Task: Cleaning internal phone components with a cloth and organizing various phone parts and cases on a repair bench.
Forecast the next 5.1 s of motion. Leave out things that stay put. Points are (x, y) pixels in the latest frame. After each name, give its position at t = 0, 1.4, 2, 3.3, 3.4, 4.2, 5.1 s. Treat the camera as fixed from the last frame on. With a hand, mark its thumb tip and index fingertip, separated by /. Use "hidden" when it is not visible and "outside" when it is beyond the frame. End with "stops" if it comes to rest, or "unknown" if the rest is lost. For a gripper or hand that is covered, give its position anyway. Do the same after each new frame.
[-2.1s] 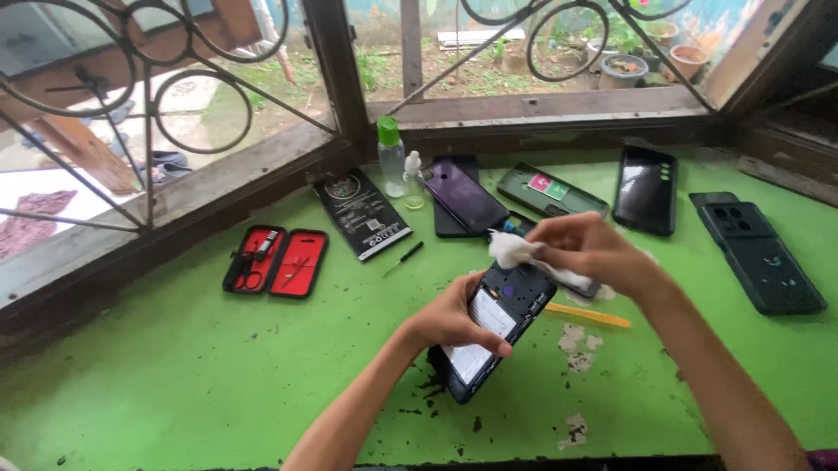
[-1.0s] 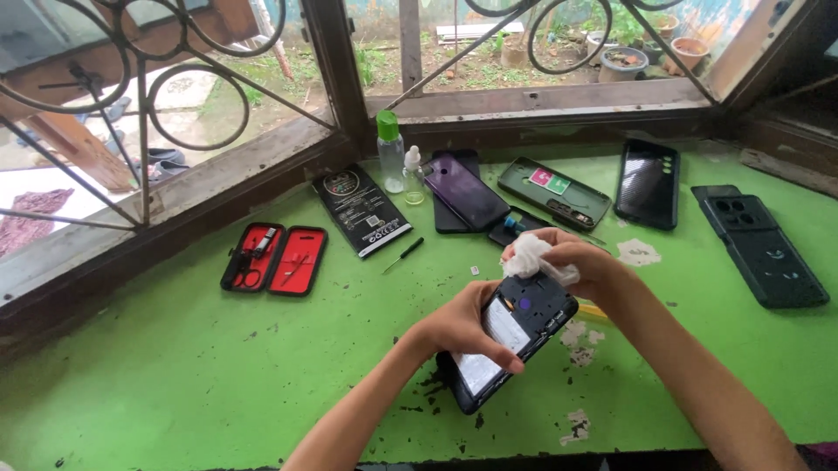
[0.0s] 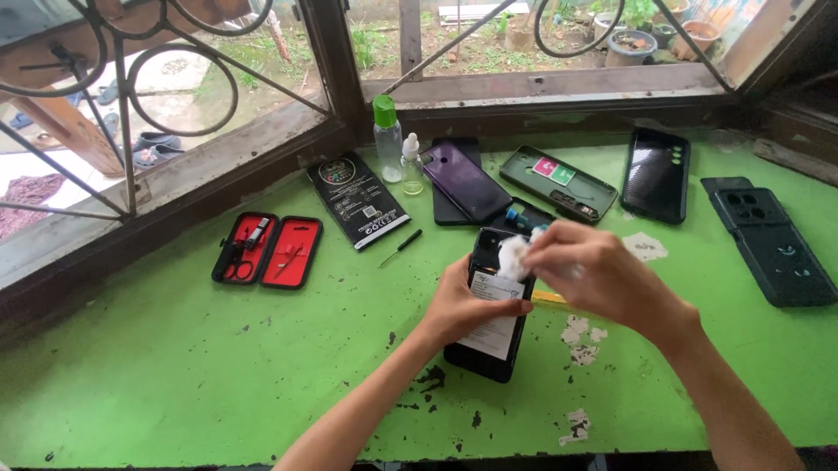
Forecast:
black phone with exposed battery: (492, 306) (496, 310) (496, 320) (505, 297) (497, 297) (497, 302) (471, 274)
crumpled white cloth: (517, 258) (511, 236) (485, 256) (550, 225) (547, 224) (484, 230) (441, 233)
left hand: (532, 310)/(501, 278) (535, 320)/(513, 279) (541, 324)/(515, 286) (526, 296)/(506, 274) (516, 292)/(503, 282) (512, 277)/(520, 258) (417, 228)/(486, 244)
right hand: (531, 278)/(524, 278) (525, 248)/(520, 250) (495, 271)/(493, 279) (548, 224)/(542, 210) (547, 225)/(540, 212) (502, 241)/(490, 241) (466, 241)/(450, 244)

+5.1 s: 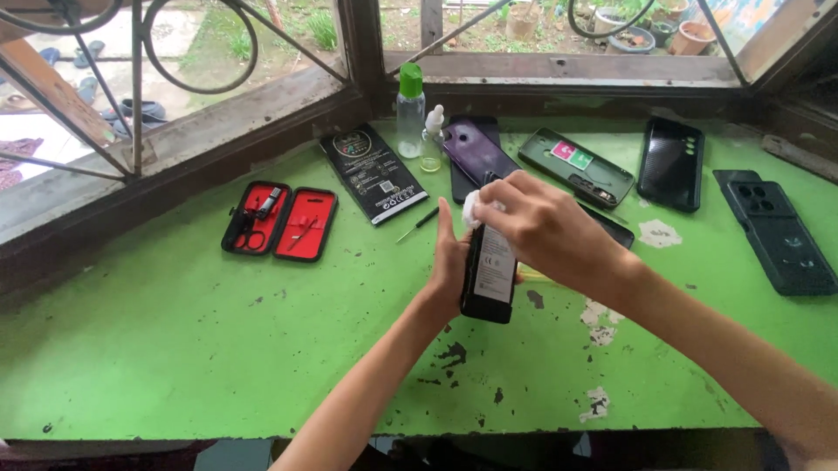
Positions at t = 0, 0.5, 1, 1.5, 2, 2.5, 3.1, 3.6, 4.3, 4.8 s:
black phone with exposed battery: (492, 255) (492, 253) (490, 246) (483, 239) (481, 239) (471, 236) stops
crumpled white cloth: (475, 209) (478, 220) (469, 262) (462, 284) (478, 286) (475, 290) (476, 299) (501, 287) (536, 276) (524, 274)
left hand: (439, 207)/(508, 226) (436, 209)/(512, 234) (432, 204)/(488, 228) (429, 199)/(495, 213) (457, 197)/(505, 227) (442, 194)/(489, 216) (422, 198)/(487, 205) (420, 205)/(467, 204) (434, 192)/(504, 196) (427, 190)/(493, 180)
right hand: (501, 218)/(484, 220) (502, 227)/(484, 233) (486, 278)/(469, 281) (476, 299)/(467, 306) (502, 309)/(483, 303) (493, 314)/(480, 301) (486, 319)/(482, 314) (508, 305)/(505, 308) (550, 283)/(546, 289) (530, 302)/(510, 297)

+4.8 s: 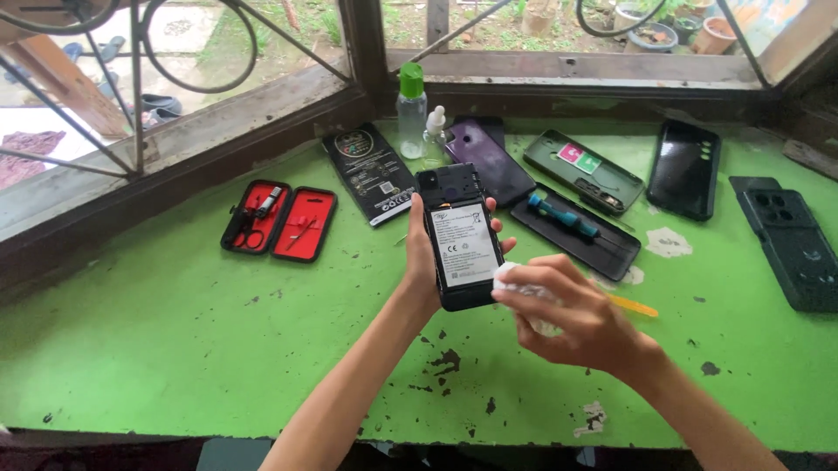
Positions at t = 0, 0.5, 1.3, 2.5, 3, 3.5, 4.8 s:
black phone with exposed battery: (461, 237) (462, 237) (468, 239) (463, 238) (462, 237) (456, 232) (491, 294)
crumpled white cloth: (513, 280) (500, 283) (476, 296) (496, 289) (496, 284) (508, 288) (549, 259)
left hand: (419, 191)/(486, 181) (427, 198)/(492, 193) (420, 196)/(498, 204) (418, 191)/(494, 192) (423, 199)/(494, 186) (413, 187)/(486, 177) (539, 294)/(507, 254)
right hand: (519, 309)/(498, 304) (505, 301)/(484, 305) (480, 316)/(460, 316) (499, 311)/(484, 312) (501, 306)/(487, 305) (510, 302)/(502, 302) (547, 264)/(545, 257)

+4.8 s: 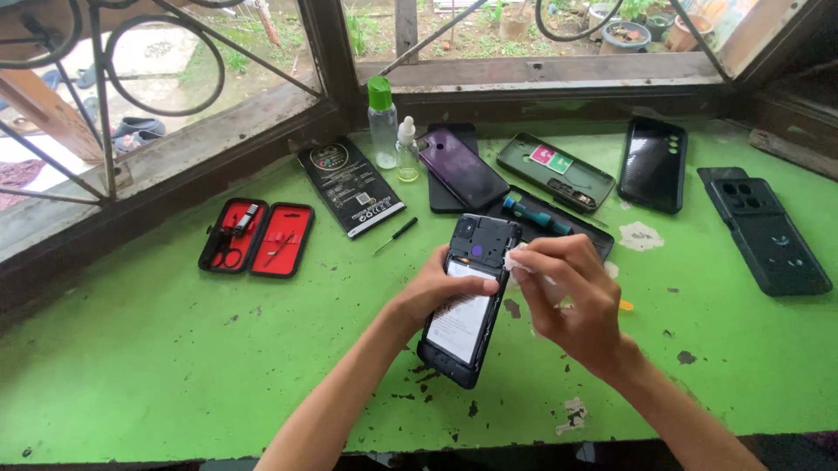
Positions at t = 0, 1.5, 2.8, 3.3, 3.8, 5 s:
crumpled white cloth: (521, 262) (511, 244) hidden (491, 236) (576, 230) (594, 239)
left hand: (513, 297)/(484, 258) (512, 303)/(502, 283) (520, 315)/(506, 287) (525, 316)/(503, 292) (514, 303)/(506, 280) (521, 296)/(492, 281)
right hand: (520, 267)/(516, 260) (521, 272)/(503, 256) (473, 225)/(479, 228) (482, 240)/(479, 241) (566, 238)/(553, 230) (600, 194)/(566, 192)

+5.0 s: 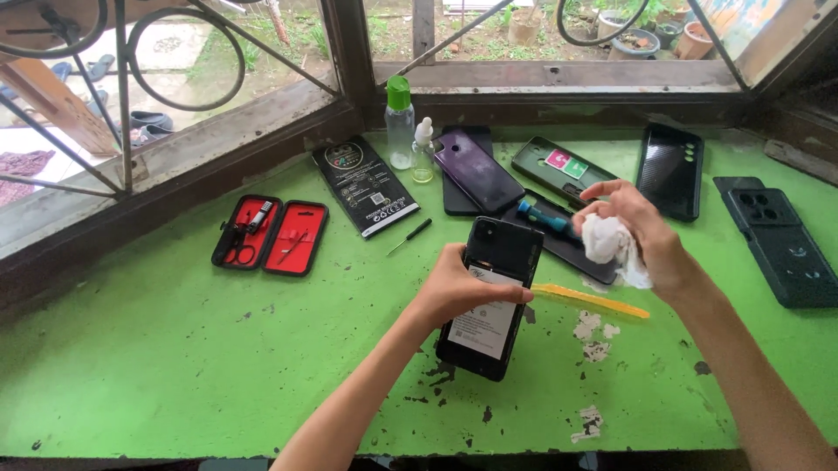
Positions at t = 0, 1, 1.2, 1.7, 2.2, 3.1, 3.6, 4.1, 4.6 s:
black phone with exposed battery: (490, 298) (491, 304) (484, 298) (493, 304) (494, 312) (503, 346) (505, 350) stops
crumpled white cloth: (610, 245) (593, 232) (581, 234) (555, 253) (563, 251) (559, 255) (535, 258) (516, 271) (539, 260)
left hand: (538, 300)/(508, 284) (537, 315)/(507, 290) (526, 296)/(493, 278) (540, 304)/(504, 283) (545, 322)/(510, 296) (550, 381)/(528, 332) (551, 380)/(530, 330) (540, 386)/(521, 319) (534, 394)/(520, 320)
right hand: (618, 199)/(582, 196) (598, 254)/(606, 233) (580, 244)/(582, 222) (550, 261)/(548, 249) (563, 258)/(557, 252) (559, 262)/(555, 259) (541, 268)/(534, 262) (529, 272)/(519, 276) (542, 261)/(537, 263)

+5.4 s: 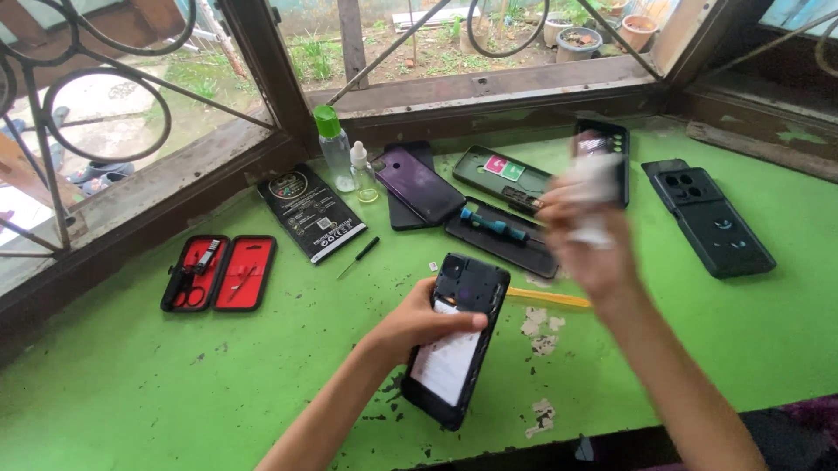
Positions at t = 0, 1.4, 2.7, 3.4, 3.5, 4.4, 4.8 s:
black phone with exposed battery: (456, 340) (483, 346) (473, 298) (466, 288) (466, 289) (453, 278) (445, 284)
crumpled white cloth: (592, 194) (474, 262) (414, 234) (404, 270) (406, 274) (448, 362) (488, 348)
left hand: (493, 347)/(476, 314) (500, 324)/(494, 313) (390, 243)/(467, 245) (365, 245)/(462, 244) (370, 251)/(458, 250) (441, 260)/(437, 243) (438, 263)/(438, 243)
right hand: (580, 194)/(571, 170) (470, 259)/(468, 261) (420, 242)/(419, 236) (427, 262)/(411, 275) (429, 268)/(414, 280) (461, 375)/(441, 368) (497, 359)/(487, 358)

